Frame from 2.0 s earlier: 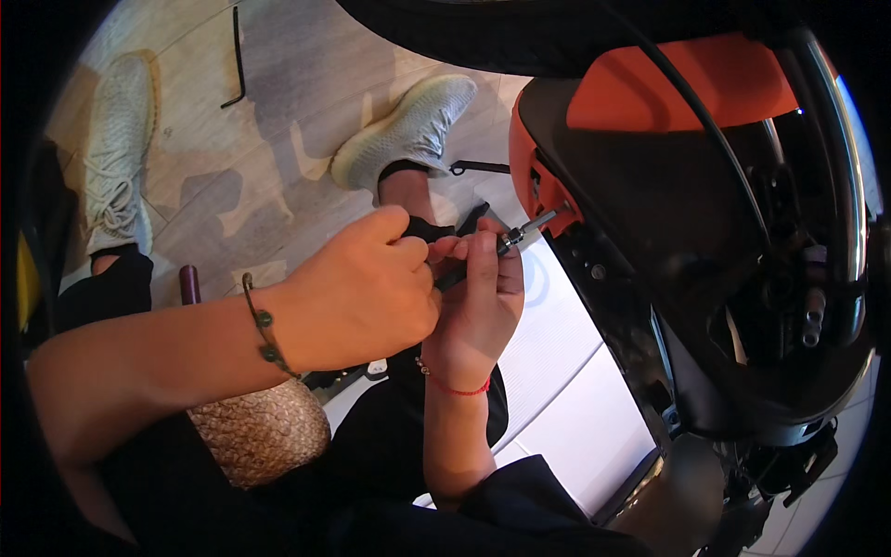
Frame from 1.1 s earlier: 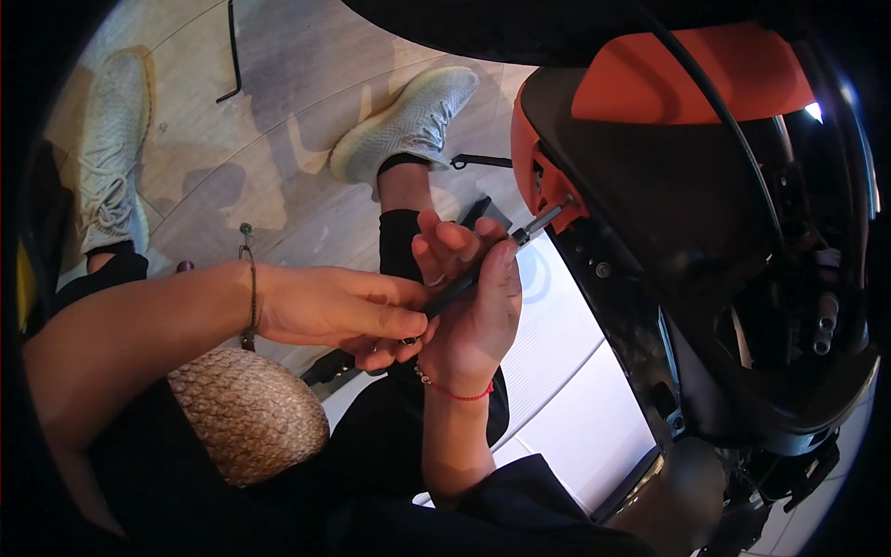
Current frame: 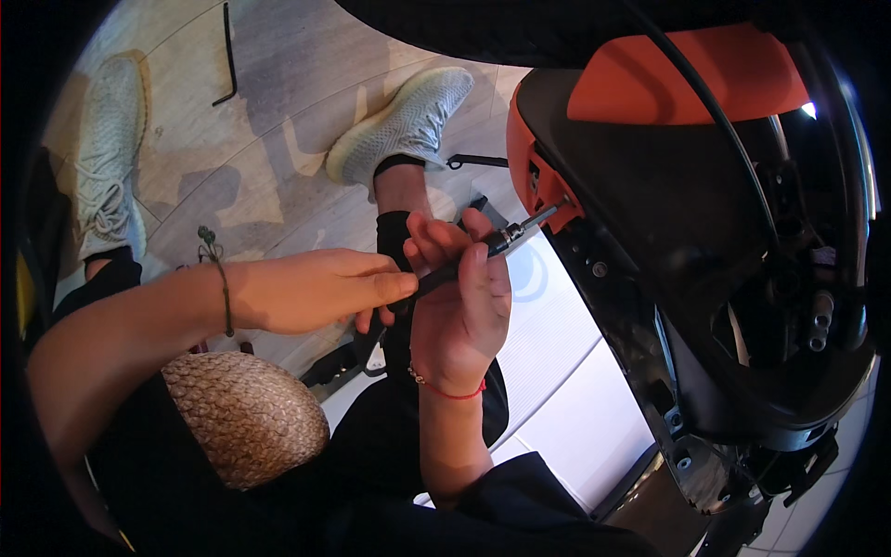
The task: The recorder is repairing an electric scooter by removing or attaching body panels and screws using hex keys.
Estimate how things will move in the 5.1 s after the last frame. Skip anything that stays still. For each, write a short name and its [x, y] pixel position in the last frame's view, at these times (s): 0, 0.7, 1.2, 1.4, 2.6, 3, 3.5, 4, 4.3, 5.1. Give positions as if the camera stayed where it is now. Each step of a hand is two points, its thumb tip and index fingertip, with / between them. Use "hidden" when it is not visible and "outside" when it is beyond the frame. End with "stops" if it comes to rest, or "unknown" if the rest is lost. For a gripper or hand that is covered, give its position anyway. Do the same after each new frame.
black-handled socket driver with metal bit: [480, 255] [491, 245] [479, 260] [475, 259] [475, 246] [380, 290] [271, 344] [276, 361] [329, 399] [247, 361]
left hand: [406, 297]/[382, 305] [408, 308]/[402, 287] [410, 284]/[411, 349] [413, 274]/[410, 336] [418, 303]/[372, 303] [491, 214]/[456, 198] [544, 224]/[511, 156] [532, 220]/[491, 152] [446, 346]/[407, 282] unknown
right hand: [484, 249]/[468, 209] [482, 243]/[470, 210] [498, 245]/[471, 215] [499, 248]/[469, 215] [473, 240]/[455, 210] [283, 320]/[272, 338] [255, 356]/[239, 348] [265, 394]/[251, 362] [320, 416]/[306, 397] [240, 390]/[230, 370]

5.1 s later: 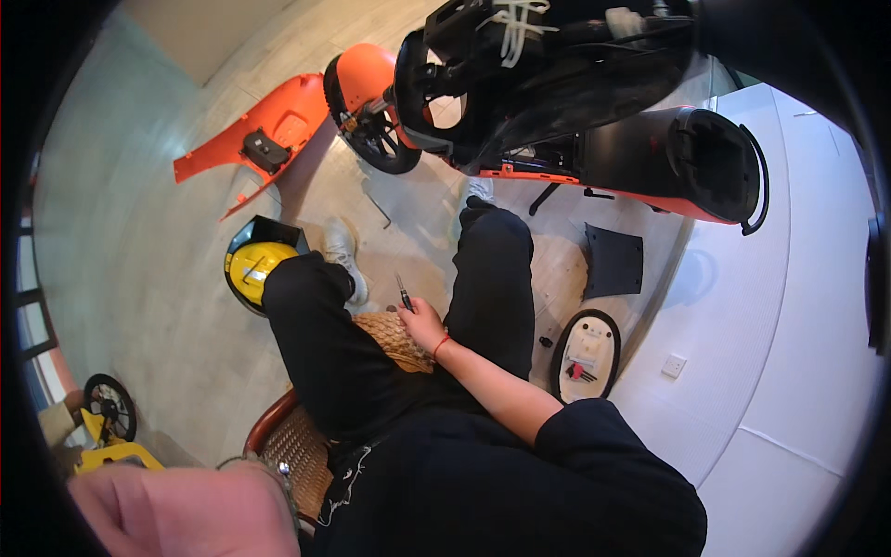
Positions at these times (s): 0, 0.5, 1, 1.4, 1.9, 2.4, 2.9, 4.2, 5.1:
black-handled socket driver with metal bit: [405, 298] [425, 307] [494, 358] [456, 352] [461, 350] [472, 266] hidden [472, 338] [395, 388]
small silver socket: hidden hidden hidden hidden hidden hidden hidden [583, 318] [476, 357]
right hand: [399, 310]/[399, 309] [421, 319]/[418, 318] [484, 372]/[483, 364] [446, 366]/[445, 354] [461, 371]/[455, 350] [564, 363]/[550, 354] [504, 361]/[504, 362] [582, 337]/[586, 311] [492, 422]/[487, 337]

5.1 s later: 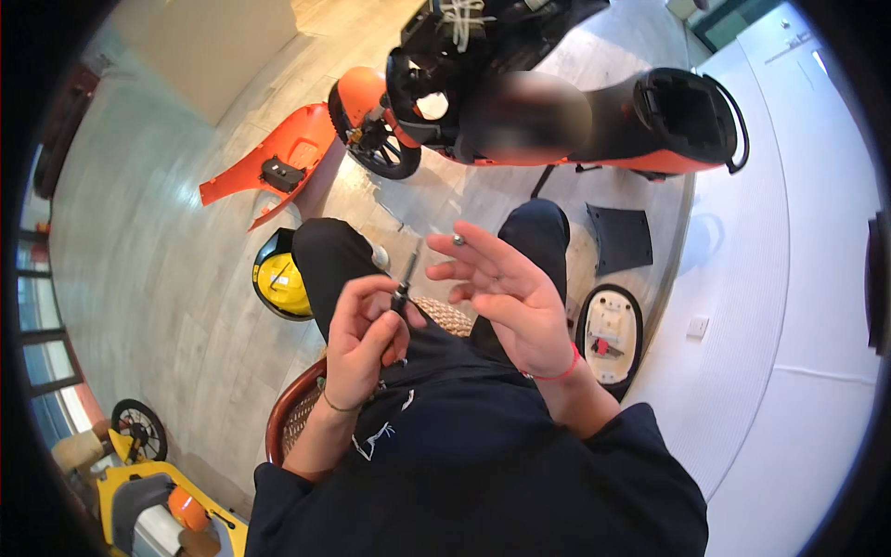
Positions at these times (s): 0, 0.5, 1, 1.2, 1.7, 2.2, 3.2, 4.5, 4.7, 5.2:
black-handled socket driver with metal bit: [400, 298] [418, 277] [504, 249] [525, 237] [438, 226] [357, 290] [409, 237] [464, 233] [522, 229] [571, 258]
hex key set in red holder: [604, 348] [604, 348] [604, 348] [604, 348] [604, 348] hidden hidden [620, 350] [618, 336] [572, 290]
left hand: [393, 315]/[392, 281] [400, 294]/[415, 288] [493, 253]/[498, 254] [518, 233]/[524, 243] [432, 226]/[436, 227] [349, 286]/[357, 283] [417, 219]/[416, 224] [460, 222]/[461, 237] [522, 226]/[517, 233] [572, 262]/[561, 262]
right hand: [485, 305]/[465, 223] [441, 335]/[429, 288] [534, 300]/[538, 261] [568, 292]/[576, 254] [612, 339]/[612, 333] [616, 235]/[614, 221] [483, 380]/[479, 379] [635, 374]/[635, 356] [641, 368]/[643, 342] [621, 324]/[606, 290]

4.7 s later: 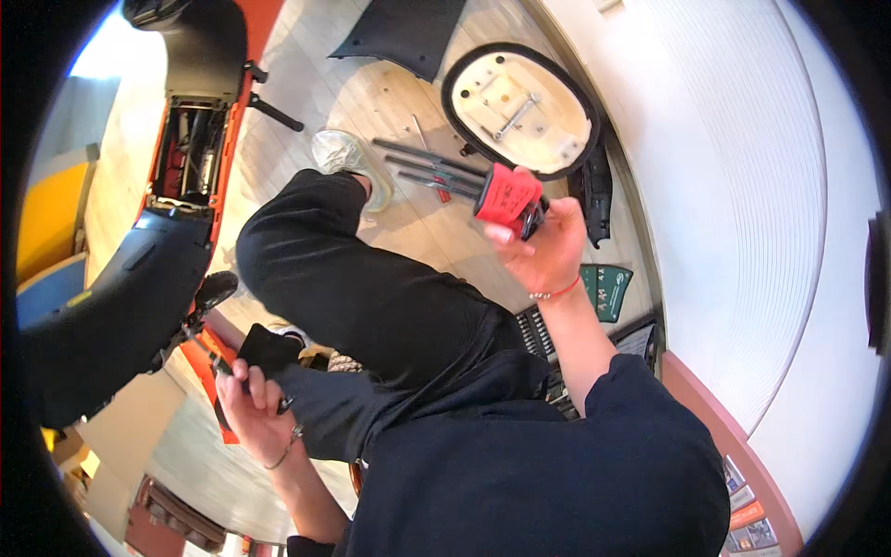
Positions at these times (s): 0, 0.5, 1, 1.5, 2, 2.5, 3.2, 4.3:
black-handled socket driver with metal bit: [231, 373] [253, 371] [274, 382] [295, 398] [305, 407] [344, 423] [325, 416] [275, 440]
hex key set in red holder: [484, 189] [299, 363] [303, 400] [315, 400] [336, 403] [324, 380] [304, 246] [511, 108]
left hand: [226, 381]/[234, 385] [255, 386]/[260, 379] [290, 388]/[290, 407] [300, 393]/[306, 411] [311, 408]/[325, 416] [344, 421]/[355, 427] [335, 424]/[354, 430] [278, 437]/[291, 441]
right hand: [561, 202]/[523, 165] [386, 328]/[317, 317] [351, 429]/[324, 372] [346, 416]/[332, 384] [364, 418]/[348, 396] [357, 409]/[340, 391] [282, 292]/[289, 278] [510, 93]/[491, 95]

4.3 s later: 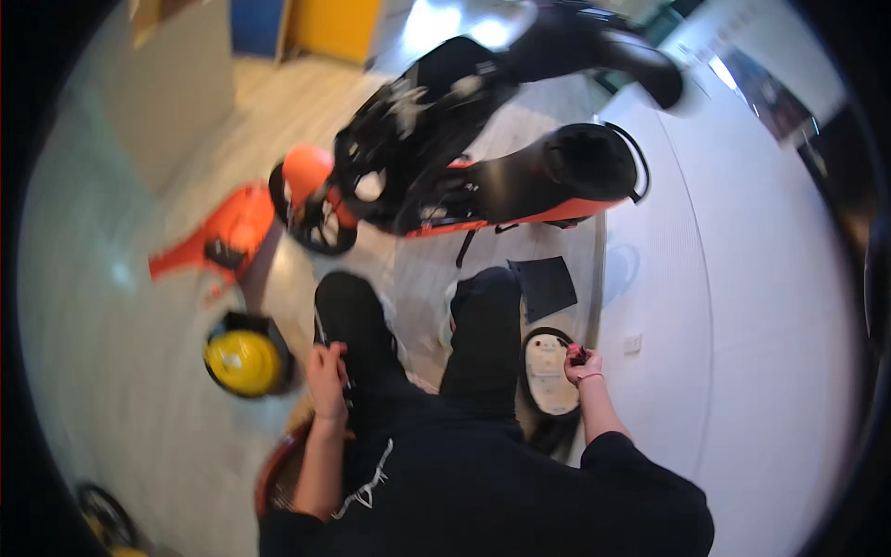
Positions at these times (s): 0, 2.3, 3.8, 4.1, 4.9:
black-handled socket driver with metal bit: [324, 343] [413, 322] [406, 258] [422, 262] [410, 274]
long black L-shaped hex key: [232, 361] [232, 361] [379, 233] [385, 241] [384, 265]
left hand: [335, 345]/[335, 360] [264, 263]/[267, 264] [386, 246]/[389, 253] [360, 239]/[372, 237] [363, 234]/[371, 228]
right hand: [584, 347]/[578, 342] [414, 312]/[406, 322] [391, 259]/[389, 267] [406, 269]/[407, 268] [389, 282]/[388, 279]

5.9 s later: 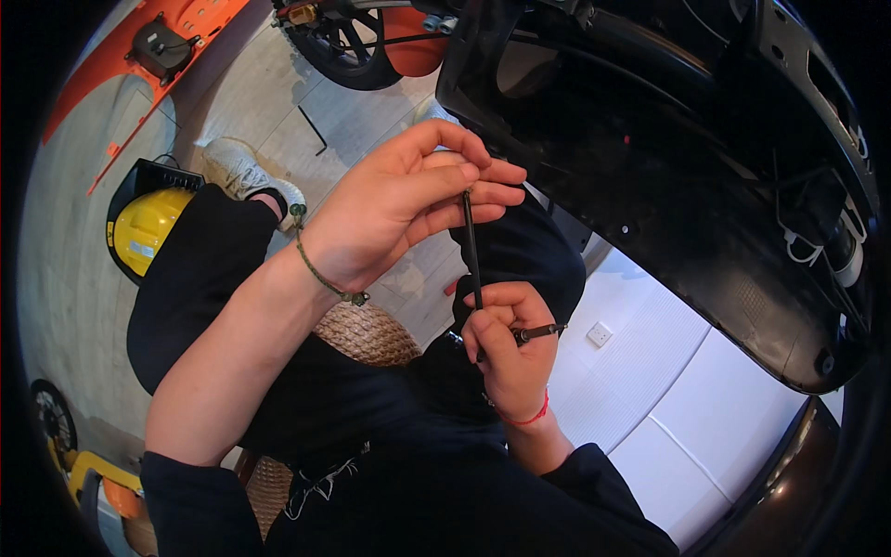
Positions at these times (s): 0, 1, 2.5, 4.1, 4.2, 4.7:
black-handled socket driver with metal bit: [523, 334] [518, 340] [513, 339] [512, 349] [480, 353] [372, 234]
long black L-shaped hex key: [473, 265] [453, 297] [356, 300] hidden hidden [152, 251]
left hand: [472, 156]/[488, 157] [462, 158]/[485, 155] [444, 148]/[465, 137] [221, 154]/[262, 132] [97, 159]/[118, 155] [151, 241]/[149, 251]
right hand: [475, 318]/[475, 299] [474, 317]/[472, 303] [466, 309]/[460, 295] [467, 319]/[448, 292] [430, 334]/[419, 310] [353, 205]/[355, 212]

